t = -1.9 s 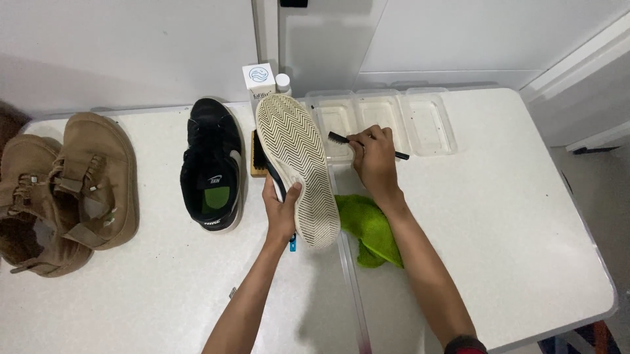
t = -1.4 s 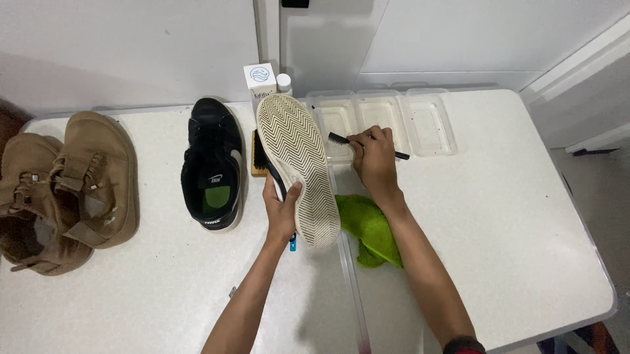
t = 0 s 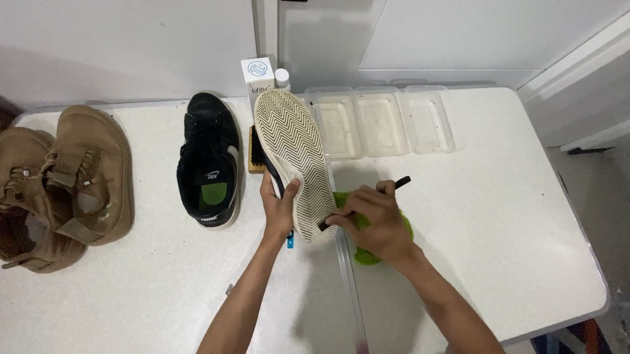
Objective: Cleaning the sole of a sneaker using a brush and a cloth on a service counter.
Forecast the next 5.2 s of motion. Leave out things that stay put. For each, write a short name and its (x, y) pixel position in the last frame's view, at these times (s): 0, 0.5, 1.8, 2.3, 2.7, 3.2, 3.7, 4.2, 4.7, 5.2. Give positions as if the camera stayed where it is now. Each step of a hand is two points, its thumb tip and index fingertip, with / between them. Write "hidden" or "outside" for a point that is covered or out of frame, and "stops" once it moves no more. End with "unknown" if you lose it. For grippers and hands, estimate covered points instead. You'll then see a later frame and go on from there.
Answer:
thin black cleaning brush: (364, 204) (368, 201) (370, 192) (371, 196) (371, 196) (362, 204) (364, 199) (371, 191) stops
right hand: (329, 214)/(344, 217) (328, 210)/(342, 218) (341, 178)/(353, 212) (338, 183)/(352, 215) (340, 183)/(352, 214) (330, 195)/(342, 223) (330, 191)/(346, 218) (340, 183)/(357, 209) stops

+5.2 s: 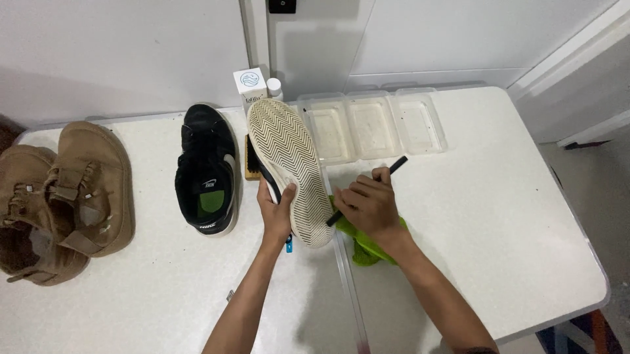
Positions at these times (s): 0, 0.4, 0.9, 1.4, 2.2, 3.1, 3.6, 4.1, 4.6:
thin black cleaning brush: (367, 191) (351, 207) (355, 200) (364, 192) (346, 212) (340, 204) (357, 193) (364, 190) (365, 186)
right hand: (336, 184)/(351, 207) (314, 200)/(331, 224) (319, 195)/(340, 218) (330, 185)/(350, 207) (308, 210)/(329, 230) (296, 209)/(323, 221) (323, 188)/(343, 210) (328, 185)/(346, 207) (335, 182)/(350, 204)

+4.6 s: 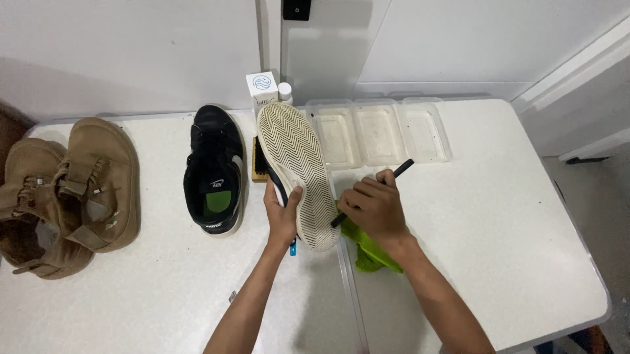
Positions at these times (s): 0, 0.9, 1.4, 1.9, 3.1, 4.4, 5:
thin black cleaning brush: (372, 193) (361, 210) (357, 210) (358, 209) (368, 198) (378, 197) (379, 188)
right hand: (342, 187)/(356, 210) (322, 209)/(335, 225) (320, 206)/(333, 224) (320, 203)/(334, 221) (336, 194)/(354, 212) (355, 192)/(359, 207) (365, 190)/(362, 182)

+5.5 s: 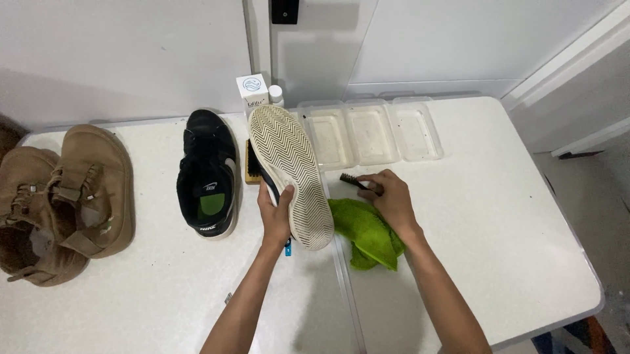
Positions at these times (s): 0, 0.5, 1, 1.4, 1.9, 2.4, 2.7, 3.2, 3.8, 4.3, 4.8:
green cloth: (368, 233) (366, 237) (339, 226) (331, 225) (339, 244) (326, 218) (330, 227) (338, 239) (331, 199) (328, 253) (328, 206)
left hand: (292, 181)/(276, 161) (292, 182)/(274, 161) (292, 182)/(273, 161) (291, 183)/(276, 162) (290, 184)/(279, 165) (292, 182)/(274, 162) (293, 183)/(274, 163) (293, 183)/(283, 165) (275, 173)/(277, 161) (281, 180)/(286, 164) (284, 177)/(286, 164)
right hand: (359, 191)/(357, 178) (348, 238)/(336, 208) (330, 225)/(327, 196) (336, 237)/(317, 221) (331, 256)/(331, 242) (311, 222)/(301, 201) (327, 237)/(300, 222) (305, 250)/(302, 239) (306, 189)/(306, 171) (295, 262)/(300, 252) (299, 197)/(311, 192)

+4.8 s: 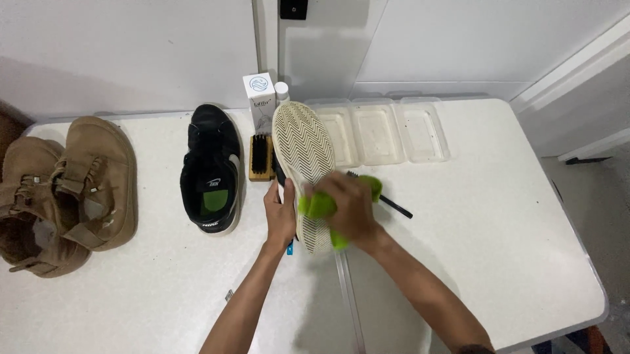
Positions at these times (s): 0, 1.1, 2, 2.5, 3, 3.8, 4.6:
black sneaker with cream herringbone sole: (306, 175) (310, 181) (313, 180) (306, 179) (332, 186) (337, 185) (347, 189)
green cloth: (333, 206) (333, 164) (339, 259) (356, 263) (358, 276) stops
left hand: (289, 175)/(291, 162) (289, 180)/(298, 169) (313, 201)/(289, 165) (305, 192)/(289, 161) (292, 190)/(313, 187) (281, 188)/(269, 222) (293, 215)/(284, 204)
right hand: (303, 196)/(315, 192) (303, 147)/(309, 143) (308, 266)/(313, 261) (353, 230)/(346, 237) (319, 225)/(348, 173) (324, 220)/(355, 174) (331, 220)/(368, 184)

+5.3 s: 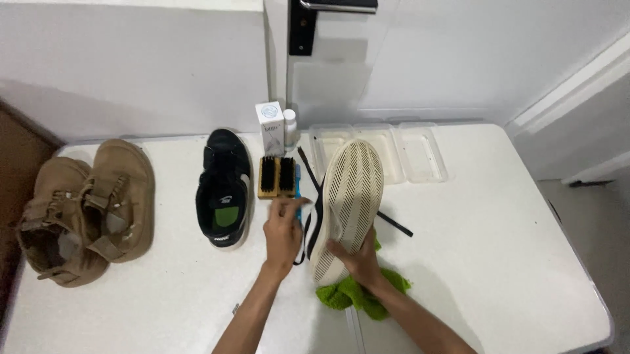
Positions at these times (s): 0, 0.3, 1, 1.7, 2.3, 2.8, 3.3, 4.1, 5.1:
black sneaker with cream herringbone sole: (346, 211) (342, 214) (344, 210) (347, 209) (340, 210) (330, 217) (322, 220) (322, 221) (307, 211)
thin black cleaning brush: (383, 215) (383, 215) (383, 215) (383, 215) (383, 215) (383, 215) (383, 215) (383, 211) (367, 180)
left hand: (290, 214)/(309, 199) (287, 227)/(307, 209) (288, 208)/(302, 196) (285, 204)/(270, 184) (289, 200)/(300, 199) (305, 216)/(320, 201) (315, 215)/(302, 190) (322, 218)/(300, 186) (302, 211)/(289, 186)
right hand: (328, 241)/(364, 201) (324, 246)/(346, 210) (329, 242)/(359, 206) (330, 241)/(358, 205) (325, 238)/(342, 203) (328, 234)/(338, 199) (365, 218)/(348, 197) (370, 208)/(364, 199) (354, 171)/(352, 171)

